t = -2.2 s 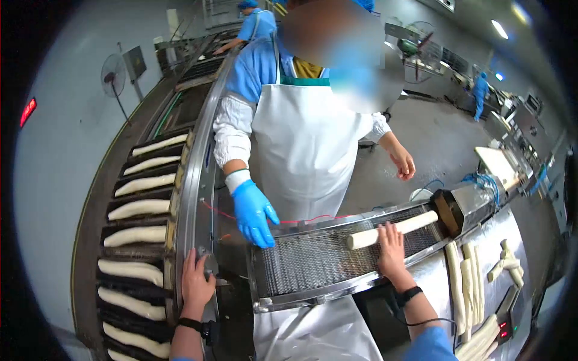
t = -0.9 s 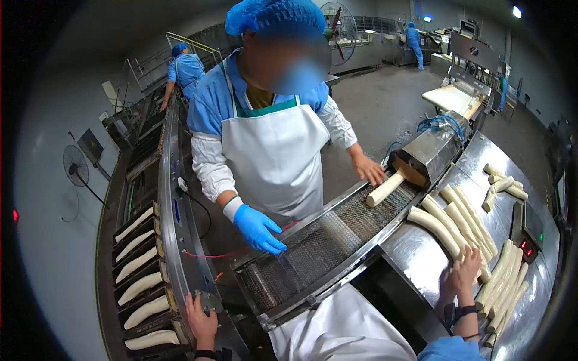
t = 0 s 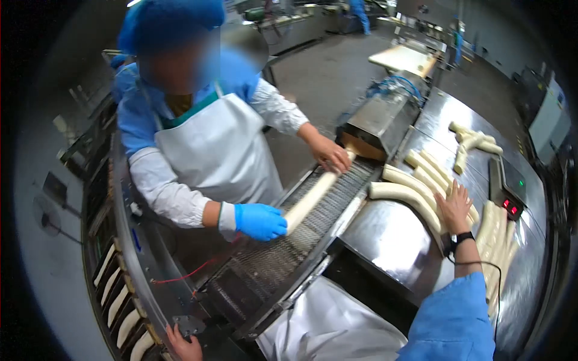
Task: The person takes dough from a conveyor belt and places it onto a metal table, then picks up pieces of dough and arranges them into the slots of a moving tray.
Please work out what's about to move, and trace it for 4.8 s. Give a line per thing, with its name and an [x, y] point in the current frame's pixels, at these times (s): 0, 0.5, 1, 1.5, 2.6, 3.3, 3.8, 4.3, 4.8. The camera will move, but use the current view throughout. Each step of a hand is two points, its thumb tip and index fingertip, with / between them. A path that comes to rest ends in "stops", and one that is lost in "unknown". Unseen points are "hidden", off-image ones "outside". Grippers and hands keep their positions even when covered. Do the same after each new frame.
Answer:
long dough log: [413, 199] [413, 199] [413, 199] [413, 199] [422, 202] [371, 169] stops
long dough log: hidden hidden hidden hidden hidden hidden [324, 160] [324, 160] [253, 167]
left hand: [189, 338]/[175, 327] [191, 337]/[175, 326] [189, 340]/[174, 328] [188, 339]/[173, 327] [188, 338]/[174, 327] [186, 336]/[172, 325] [171, 320]/[159, 308] [160, 299]/[150, 288] [151, 282]/[143, 271]
right hand: [437, 196]/[457, 181] [439, 208]/[451, 195] [449, 232]/[463, 230] [406, 197]/[417, 185] [389, 222]/[395, 201] [353, 210]/[363, 186] [330, 194]/[340, 176] [304, 182]/[288, 163] [248, 193]/[238, 187]

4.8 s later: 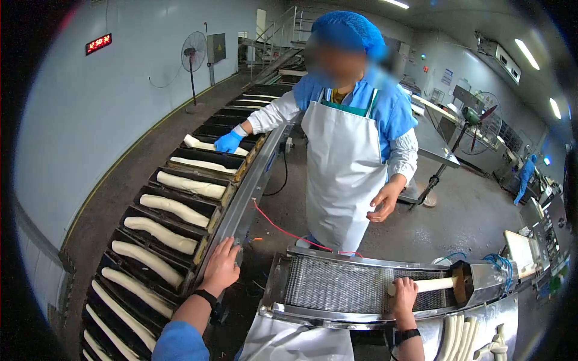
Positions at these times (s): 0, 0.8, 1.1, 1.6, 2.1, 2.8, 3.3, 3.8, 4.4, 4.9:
long dough log: [449, 338] [449, 338] [449, 338] [422, 313] [370, 182] [224, 140] [224, 140] [219, 144] [205, 150] hidden
long dough log: [424, 286] [425, 315] [418, 298] [415, 296] [352, 188] [204, 155] [195, 157] [188, 159] [188, 159] hidden
left hand: [234, 265]/[238, 248] [242, 222]/[245, 207] [244, 216]/[247, 201] [241, 212]/[243, 198] [240, 205]/[243, 193] [249, 188]/[251, 178] unknown
right hand: [396, 294]/[395, 283] [410, 355]/[426, 354] [397, 336]/[417, 333] [387, 323]/[397, 325] [360, 164]/[352, 164] [372, 243]/[382, 230] unknown

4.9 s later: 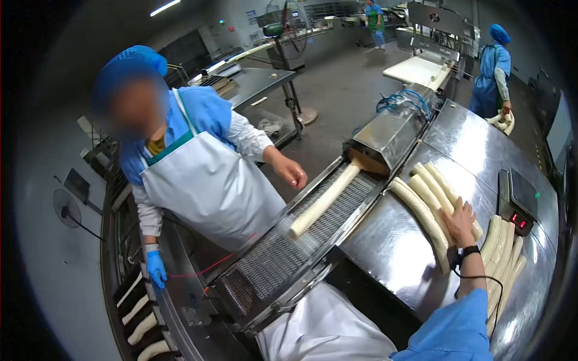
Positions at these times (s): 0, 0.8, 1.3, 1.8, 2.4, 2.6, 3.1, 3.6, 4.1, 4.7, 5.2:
long dough log: [489, 248] [489, 248] [485, 248] [485, 247] [454, 194] [448, 183] [434, 186] [424, 214] stops
long dough log: [498, 253] [498, 253] [497, 248] [498, 248] [467, 190] [464, 185] [444, 183] [437, 213] stops

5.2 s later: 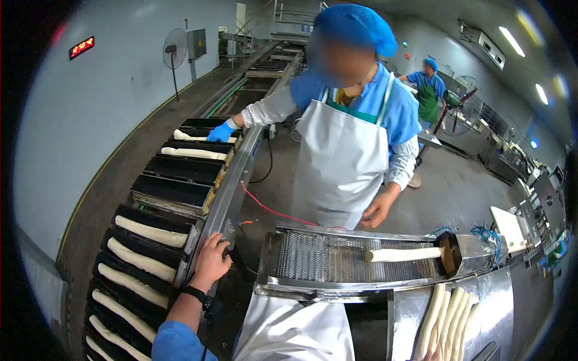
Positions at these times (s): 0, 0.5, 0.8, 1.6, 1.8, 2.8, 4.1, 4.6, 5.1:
long dough log: [430, 320] [430, 309] [376, 239] [158, 199] [158, 199] [159, 199] [153, 209] hidden hidden
long dough log: [440, 323] [440, 311] [390, 224] [172, 179] [172, 179] [172, 179] [172, 179] hidden hidden
long dough log: hidden hidden hidden [419, 255] [419, 255] [419, 255] [426, 311] [428, 326] [428, 326]
left hand: [227, 257]/[226, 244] [225, 260]/[224, 248] [223, 259]/[222, 250] [222, 259]/[222, 249] [225, 260]/[224, 246] [183, 183]/[165, 184] [191, 207]/[184, 212] unknown
right hand: outside/[431, 349] [424, 329]/[419, 327] [419, 245]/[411, 223] [390, 274]/[391, 263] [434, 326]/[449, 314] [426, 343]/[445, 333] [432, 342]/[441, 341] unknown

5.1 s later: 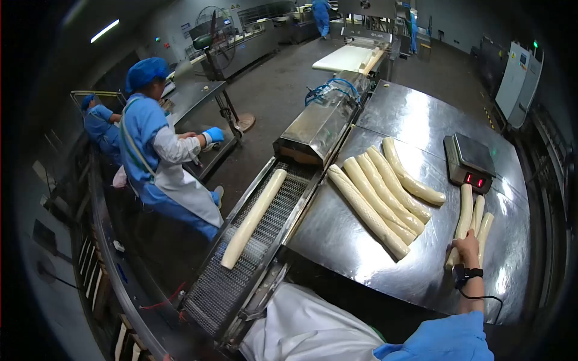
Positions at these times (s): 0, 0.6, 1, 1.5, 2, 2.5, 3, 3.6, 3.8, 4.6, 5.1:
long dough log: [366, 214] [366, 214] [366, 214] [366, 214] [347, 215] [356, 207] [372, 212] stops
thin dough log: [457, 199] [444, 165] [418, 158] [404, 170] [418, 181] stops
long dough log: [254, 218] [244, 230] [227, 258] [213, 291] [209, 303] [185, 321] [232, 300] [355, 221] [337, 229] [360, 219] [360, 219]
long dough log: hidden [280, 184] [280, 184] [280, 184] [280, 184] [280, 184] [280, 184] [238, 249] [235, 267] [265, 285] [359, 217]
long dough log: hidden hidden hidden hidden hidden hidden [230, 215] [230, 215] [230, 215] [230, 215] [240, 230]

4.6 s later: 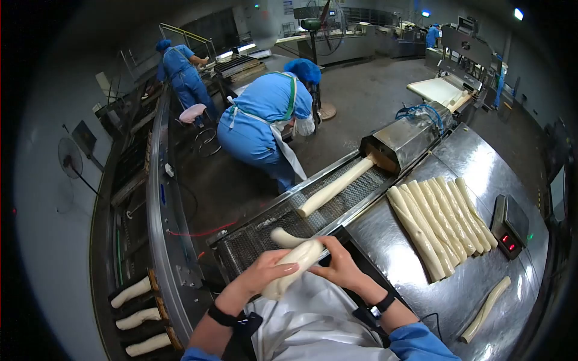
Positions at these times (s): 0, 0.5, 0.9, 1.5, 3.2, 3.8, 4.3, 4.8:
long dough log: [296, 262] [401, 235] [400, 232] [399, 237] hidden hidden hidden hidden
long dough log: [336, 187] [321, 197] [311, 203] [291, 232] [121, 298] stops
pair of dough logs: hidden hidden hidden hidden [110, 258] [83, 346] stops
long dough log: hidden hidden [363, 167] [363, 167] [363, 167] [294, 210] [191, 207] [116, 296]
left hand: [296, 266]/[301, 260] [279, 220]/[276, 211] [288, 236]/[279, 223] [270, 265]/[262, 249] [194, 323]/[187, 315] [195, 327]/[189, 319] [195, 326]/[189, 319] [189, 330]/[182, 322]
right hand: [318, 265]/[320, 240] [412, 265]/[428, 243] [408, 266]/[427, 242] [410, 277]/[422, 259] [174, 182]/[183, 181] [244, 253]/[246, 240] [161, 200]/[162, 195] [222, 231]/[209, 206]

